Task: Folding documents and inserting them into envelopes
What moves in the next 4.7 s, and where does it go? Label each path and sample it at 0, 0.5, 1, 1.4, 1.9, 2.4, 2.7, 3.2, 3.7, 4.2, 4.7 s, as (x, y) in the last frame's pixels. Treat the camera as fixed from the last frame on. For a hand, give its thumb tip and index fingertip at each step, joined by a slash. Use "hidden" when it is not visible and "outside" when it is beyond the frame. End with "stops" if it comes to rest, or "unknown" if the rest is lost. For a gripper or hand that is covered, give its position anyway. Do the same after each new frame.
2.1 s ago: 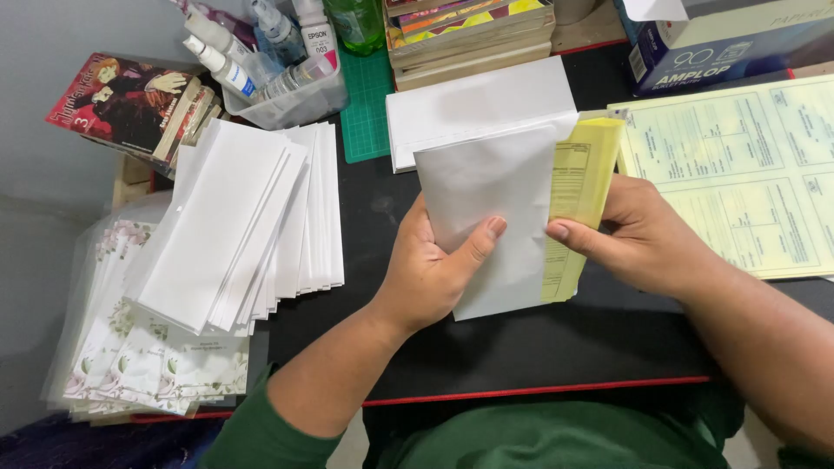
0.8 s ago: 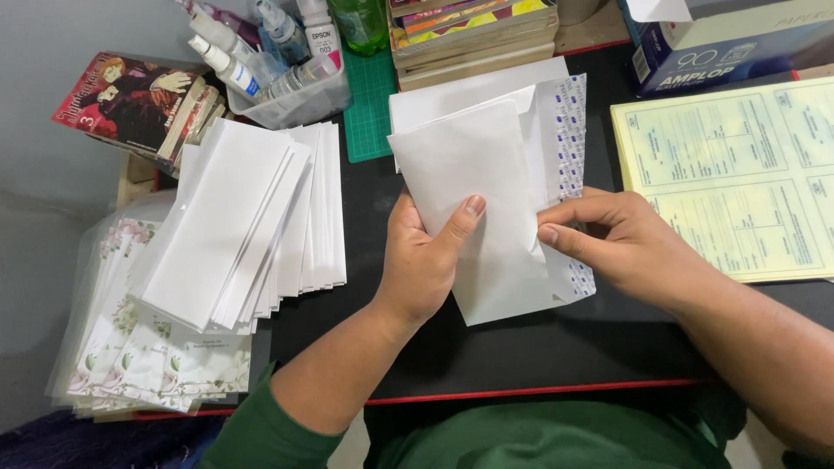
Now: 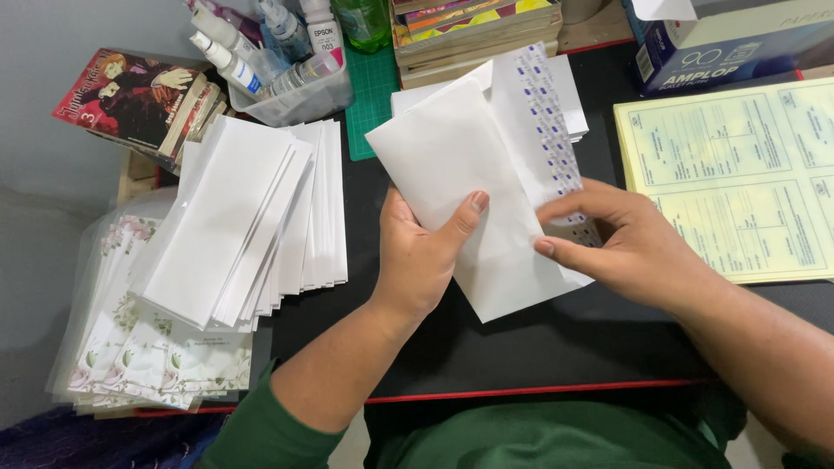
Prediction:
white envelope: (480, 193) (483, 192) (466, 190) (517, 238) (473, 226) (227, 184) (205, 220) stops
yellow printed form: (753, 180) (753, 180) (753, 180) (753, 180) (753, 180) (753, 180) (809, 167) (786, 165) (683, 312) (561, 246) (485, 244)
left hand: (481, 195)/(456, 163) (464, 184)/(438, 149) (446, 181)/(432, 149) (523, 264)/(466, 138) (457, 286)/(456, 218) (267, 208)/(212, 215) (299, 165)/(249, 159) (474, 244)/(454, 203) (470, 304)/(458, 234) (428, 315)/(473, 249) (351, 197)/(325, 114)
right hand: (538, 245)/(532, 228) (554, 220)/(545, 195) (553, 221)/(538, 226) (569, 238)/(550, 174) (605, 185)/(561, 160) (636, 221)/(686, 187) (669, 224)/(677, 211) (655, 225)/(659, 234) outside (726, 133)/(722, 79) (614, 228)/(614, 187)

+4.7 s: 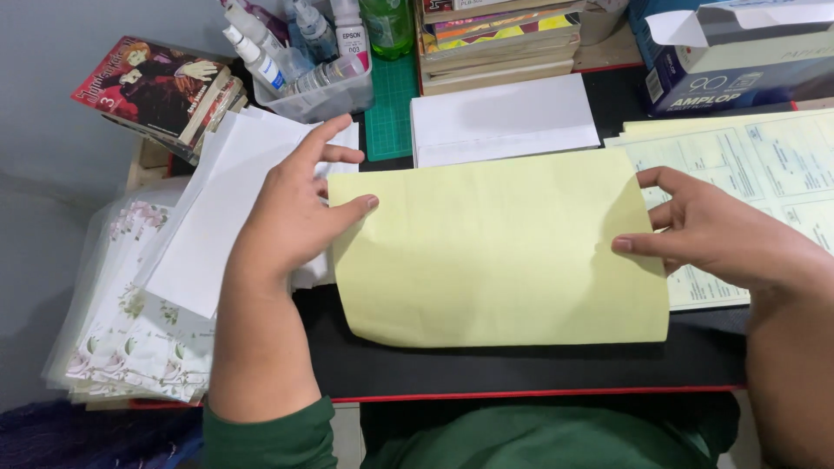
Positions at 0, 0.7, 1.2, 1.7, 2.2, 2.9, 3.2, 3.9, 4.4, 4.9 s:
yellow printed form: (502, 250) (509, 259) (482, 268) (476, 265) (478, 267) (471, 266) (475, 269) (477, 265) (478, 265) (506, 209)
left hand: (371, 199)/(350, 119) (493, 302)/(493, 261) (478, 263)/(478, 202) (504, 291)/(483, 207) (509, 305)/(484, 203) (508, 306)/(484, 202) (508, 304)/(484, 204) (508, 303)/(484, 202) (512, 300)/(479, 172) (421, 205)/(376, 101)
right hand: (615, 243)/(614, 206) (611, 227)/(628, 209) (548, 287)/(521, 262) (526, 295)/(510, 260) (524, 292)/(512, 245) (620, 363)/(566, 349) (602, 247)/(544, 222) (623, 390)/(588, 378) (541, 266)/(540, 210) (602, 232)/(607, 215)

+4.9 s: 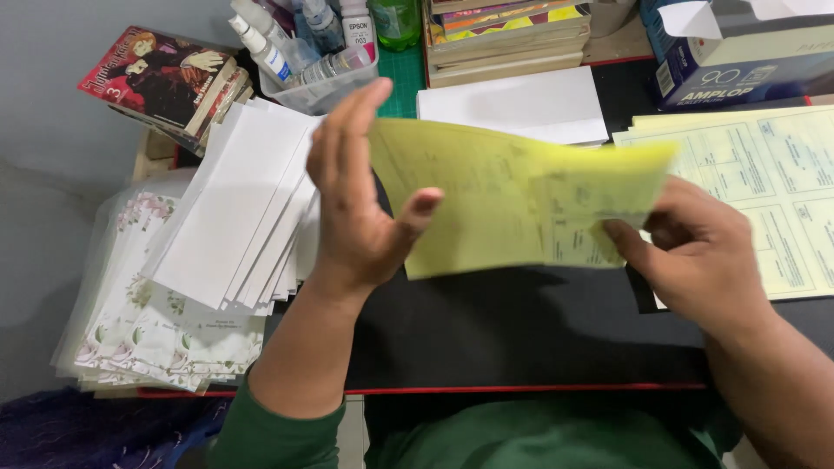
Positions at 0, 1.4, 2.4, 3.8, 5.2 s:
yellow printed form: (515, 202) (501, 268) (499, 268) (497, 269) (518, 271)
left hand: (431, 196)/(385, 91) (524, 302)/(521, 213) (523, 326)/(512, 211) (542, 322)/(508, 186) (493, 252)/(437, 174)
right hand: (611, 227)/(616, 209) (537, 285)/(527, 255) (556, 306)/(556, 234) (548, 270)/(554, 203) (564, 288)/(546, 268)

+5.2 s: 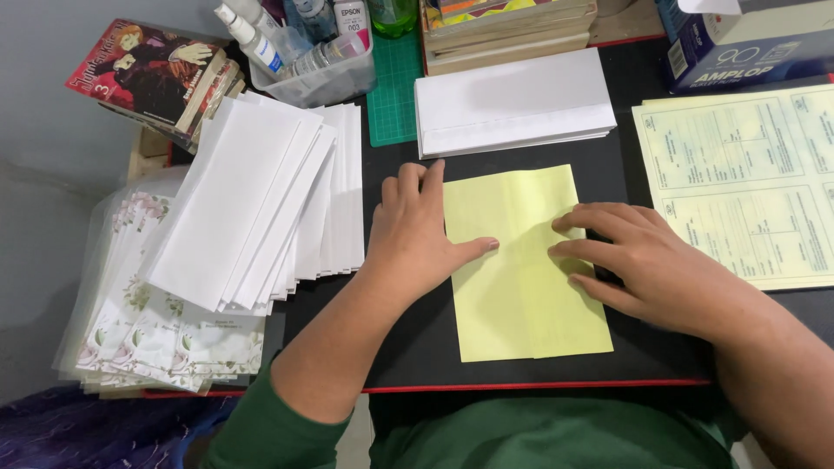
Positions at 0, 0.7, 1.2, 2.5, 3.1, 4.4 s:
yellow printed form: (524, 263) (546, 265) (559, 259) (564, 258) (562, 262) (569, 266)
left hand: (497, 243)/(439, 163) (511, 204)/(481, 192) (543, 289)/(550, 230) (558, 310)/(528, 180) (557, 345)/(531, 178) (557, 294)/(513, 169)
right hand: (572, 280)/(554, 259) (571, 284)/(554, 260) (590, 269)/(578, 250) (576, 291)/(557, 243) (563, 299)/(535, 252) (596, 421)/(578, 379)

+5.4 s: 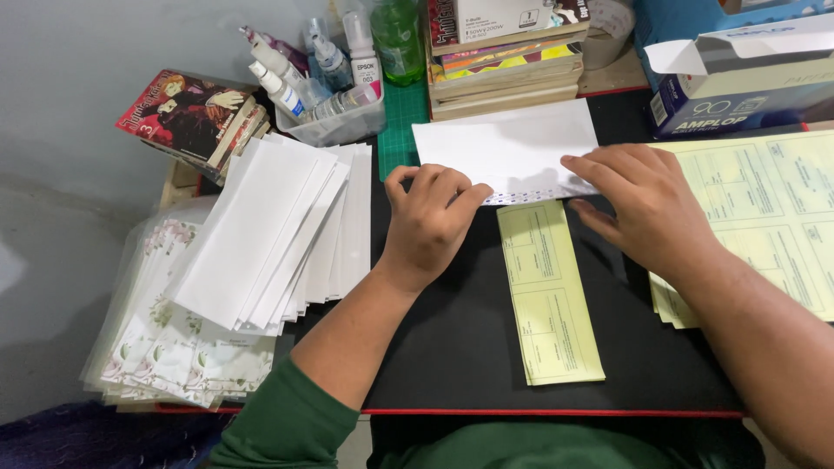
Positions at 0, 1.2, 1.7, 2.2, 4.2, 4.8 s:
yellow printed form: (550, 292) (550, 292) (550, 292) (550, 292) (523, 202) (529, 258)
white envelope: (506, 150) (542, 194) (560, 208) (599, 163) (447, 189) (448, 166)
left hand: (466, 182)/(484, 195) (492, 257)/(505, 241) (472, 245)/(489, 197) (431, 248)/(435, 148) (456, 209)/(374, 143) (457, 198)/(377, 159)
right hand: (575, 206)/(568, 164) (515, 259)/(519, 254) (547, 252)/(549, 251) (608, 191)/(637, 197) (565, 307)/(589, 299) (606, 242)/(551, 188)

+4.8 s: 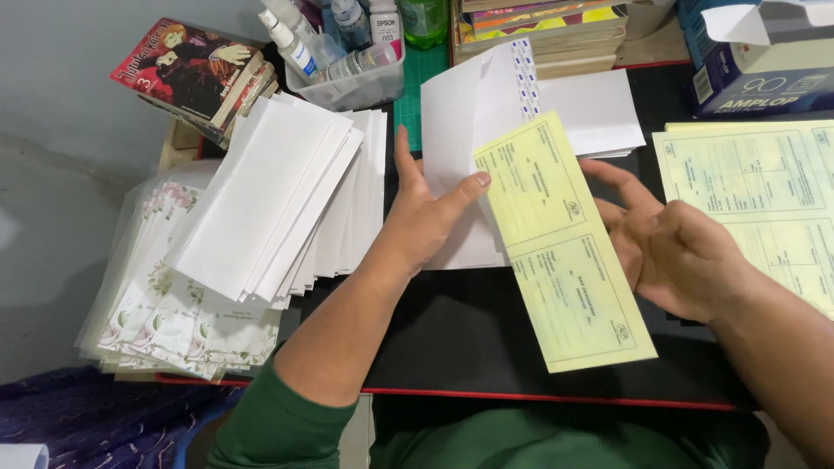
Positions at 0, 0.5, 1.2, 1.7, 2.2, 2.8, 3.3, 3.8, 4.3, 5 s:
yellow printed form: (564, 244) (633, 179) (632, 179) (622, 186) (627, 187) (632, 187) (653, 200) (634, 188) (645, 190) (619, 190)
white envelope: (469, 143) (486, 158) (513, 151) (517, 148) (523, 148) (535, 152) (533, 150) (538, 155) (568, 174) (558, 186)
left hand: (480, 177)/(393, 132) (504, 198)/(399, 113) (532, 221)/(425, 114) (538, 226)/(431, 116) (541, 230)/(440, 121) (548, 243)/(454, 130) (547, 243)/(449, 134) (555, 251)/(455, 139) (526, 209)/(505, 144) (518, 203)/(516, 162)
right hand: (639, 231)/(579, 171) (630, 199)/(632, 150) (608, 217)/(643, 157) (605, 221)/(627, 162) (618, 208)/(628, 164) (624, 180)/(630, 155) (629, 215)/(653, 159) (625, 184)/(643, 157) (627, 184)/(633, 134) (600, 212)/(594, 177)

